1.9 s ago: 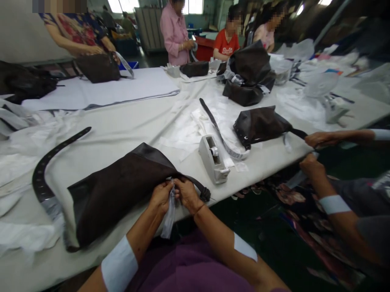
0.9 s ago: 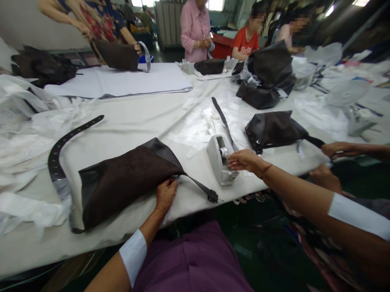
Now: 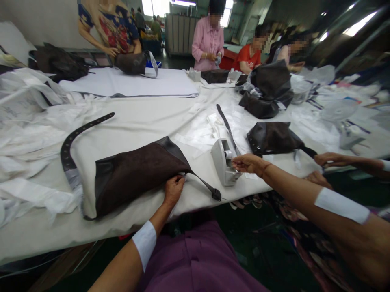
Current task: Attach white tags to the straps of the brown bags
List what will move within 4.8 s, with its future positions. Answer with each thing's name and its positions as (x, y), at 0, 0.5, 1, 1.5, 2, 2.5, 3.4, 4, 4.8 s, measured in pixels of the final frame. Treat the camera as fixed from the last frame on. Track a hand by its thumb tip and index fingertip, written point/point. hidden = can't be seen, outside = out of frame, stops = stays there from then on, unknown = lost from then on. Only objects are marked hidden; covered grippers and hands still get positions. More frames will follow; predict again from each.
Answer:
brown suede shoulder bag: (138, 174) (139, 174) (138, 174) (142, 172) (142, 173) (143, 172) (146, 177) (143, 175) (146, 175)
translucent white tag sleeve: hidden hidden hidden hidden (181, 190) (180, 189) (178, 205) (175, 220) (177, 223)
small piece of clear tape: hidden (236, 161) (238, 174) (238, 191) (181, 187) hidden hidden hidden hidden
left hand: (184, 179)/(185, 179) (184, 179)/(185, 180) (185, 178)/(185, 180) (184, 178)/(185, 179) (180, 184)/(180, 188) (180, 187)/(182, 187) (180, 189)/(182, 188) (186, 188)/(184, 192) (188, 187)/(183, 191)
right hand: (231, 160)/(233, 161) (234, 159)/(237, 159) (240, 176)/(244, 177) (239, 191)/(241, 193) (179, 191)/(182, 194) (181, 187)/(183, 191) (183, 186)/(184, 190) unknown

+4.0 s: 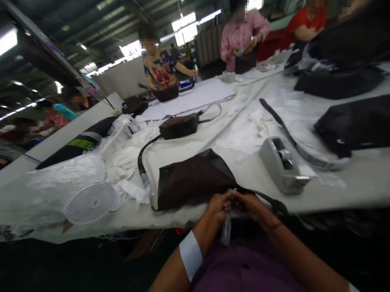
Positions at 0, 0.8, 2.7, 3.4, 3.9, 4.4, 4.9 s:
translucent white tag sleeve: (227, 225) (229, 227) (242, 227) (246, 223) (245, 224) (249, 231) (251, 231)
left hand: (234, 193)/(232, 197) (236, 192)/(231, 196) (226, 201)/(226, 203) (239, 198)/(237, 199) (237, 205)/(241, 202) (222, 209)/(225, 202) (233, 204)/(237, 205)

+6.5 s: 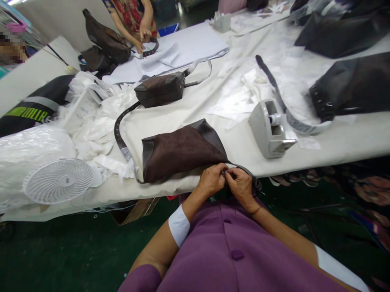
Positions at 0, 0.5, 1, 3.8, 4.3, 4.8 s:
brown suede shoulder bag: (182, 152) (182, 152) (182, 151) (239, 18) (277, 26) (299, 31)
brown suede shoulder bag: (160, 90) (160, 90) (160, 90) (160, 90) (157, 87) (160, 101)
translucent white tag sleeve: (229, 169) (227, 172) (227, 188) hidden hidden hidden
left hand: (223, 176)/(229, 170) (215, 176)/(215, 171) (215, 175)/(214, 172) (213, 71)/(212, 63) (189, 67)/(182, 62) (189, 120)/(189, 122)

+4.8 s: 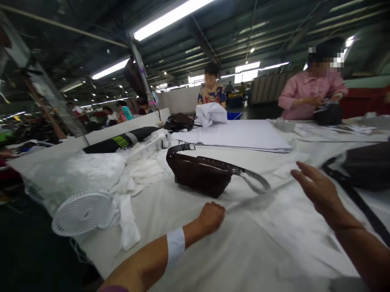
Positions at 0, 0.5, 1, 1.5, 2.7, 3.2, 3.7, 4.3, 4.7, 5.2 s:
brown suede shoulder bag: (201, 174) (193, 209) (196, 208) (200, 216) (205, 210) (205, 210) (205, 210) (205, 210) (205, 210) (202, 209)
left hand: (222, 217)/(221, 217) (149, 215)/(151, 199) (159, 256)/(162, 222) (169, 280)/(166, 249) unknown
right hand: (290, 171)/(294, 163) (219, 230)/(219, 213) outside (290, 280)/(281, 266) unknown

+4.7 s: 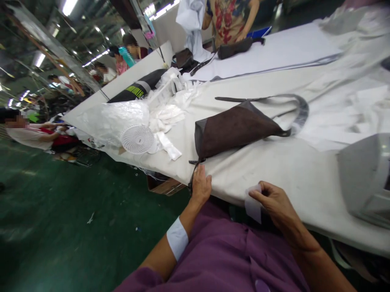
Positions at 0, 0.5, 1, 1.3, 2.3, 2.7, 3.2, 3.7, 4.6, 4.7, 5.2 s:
brown suede shoulder bag: (235, 130) (230, 128) (230, 128) (231, 129) (228, 125) (233, 131) (229, 132) (229, 132) (228, 132) stops
translucent white tag sleeve: (253, 204) (254, 196) (271, 203) (269, 208) (243, 194) (251, 202) (250, 203) (250, 202) (242, 200) (241, 200) (237, 199)
left hand: (208, 176)/(205, 166) (203, 163)/(200, 159) unknown
right hand: (248, 191)/(258, 197) (253, 188)/(263, 193) (271, 195)/(278, 201) (263, 195)/(271, 201) (239, 182)/(248, 187) (244, 191)/(253, 196) (244, 190)/(253, 196) (244, 188)/(253, 195) (239, 185)/(247, 192) (238, 185)/(246, 192) (234, 183)/(240, 189)

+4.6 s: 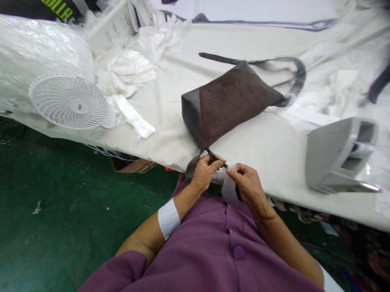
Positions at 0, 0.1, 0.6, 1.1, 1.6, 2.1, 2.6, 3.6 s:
translucent white tag sleeve: (229, 185) (228, 185) (225, 185) (221, 185) (226, 185) (216, 176) (205, 160) (199, 154)
left hand: (224, 161)/(224, 161) (223, 161)/(223, 160) (222, 161)/(220, 159) (220, 162)/(219, 161) (222, 162)/(219, 163) (208, 170)/(205, 164) (202, 153)/(200, 155) (192, 149)/(190, 154)
right hand: (227, 169)/(234, 175) (226, 169)/(233, 175) (223, 168)/(228, 173) (223, 168)/(229, 173) (222, 167)/(221, 170) (208, 155)/(210, 162) (198, 142)/(203, 148) (195, 148)/(201, 152)

